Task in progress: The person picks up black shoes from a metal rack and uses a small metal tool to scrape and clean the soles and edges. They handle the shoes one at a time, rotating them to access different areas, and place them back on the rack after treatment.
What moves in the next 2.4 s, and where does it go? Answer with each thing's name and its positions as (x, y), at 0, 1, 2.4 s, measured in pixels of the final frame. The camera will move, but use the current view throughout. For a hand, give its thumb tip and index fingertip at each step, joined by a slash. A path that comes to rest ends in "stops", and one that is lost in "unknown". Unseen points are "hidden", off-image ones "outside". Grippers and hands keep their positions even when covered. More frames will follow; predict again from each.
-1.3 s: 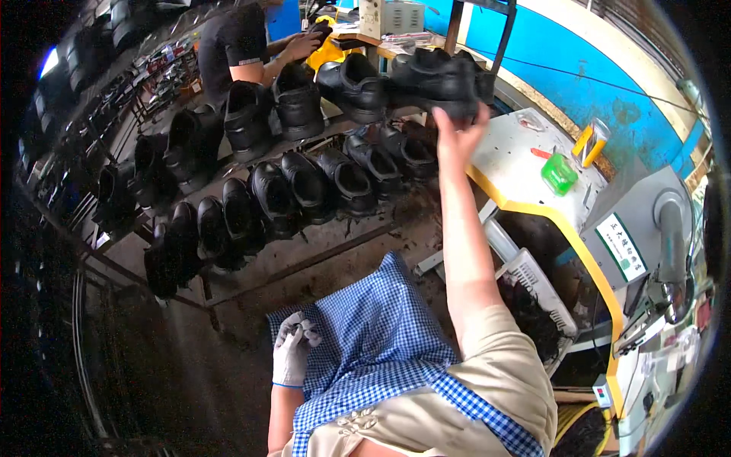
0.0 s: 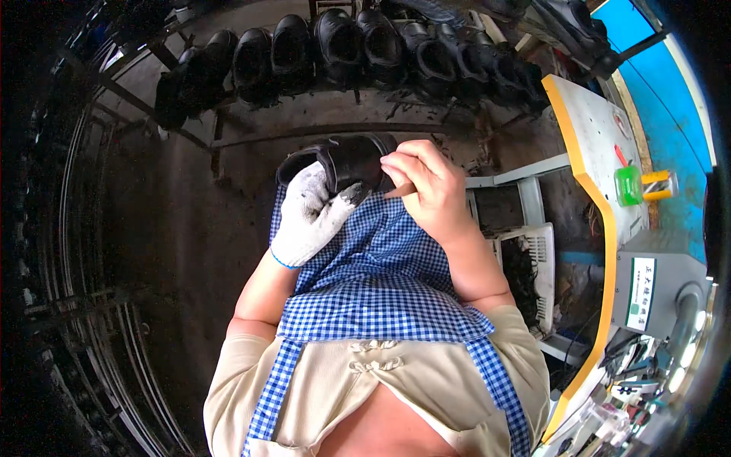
black leather shoe: (343, 162) (346, 157) (304, 137)
left hand: (359, 193)/(362, 173) (349, 180)/(354, 169) (340, 167)/(338, 146)
right hand: (388, 168)/(390, 159) (370, 185)/(379, 176) (367, 177)/(359, 140)

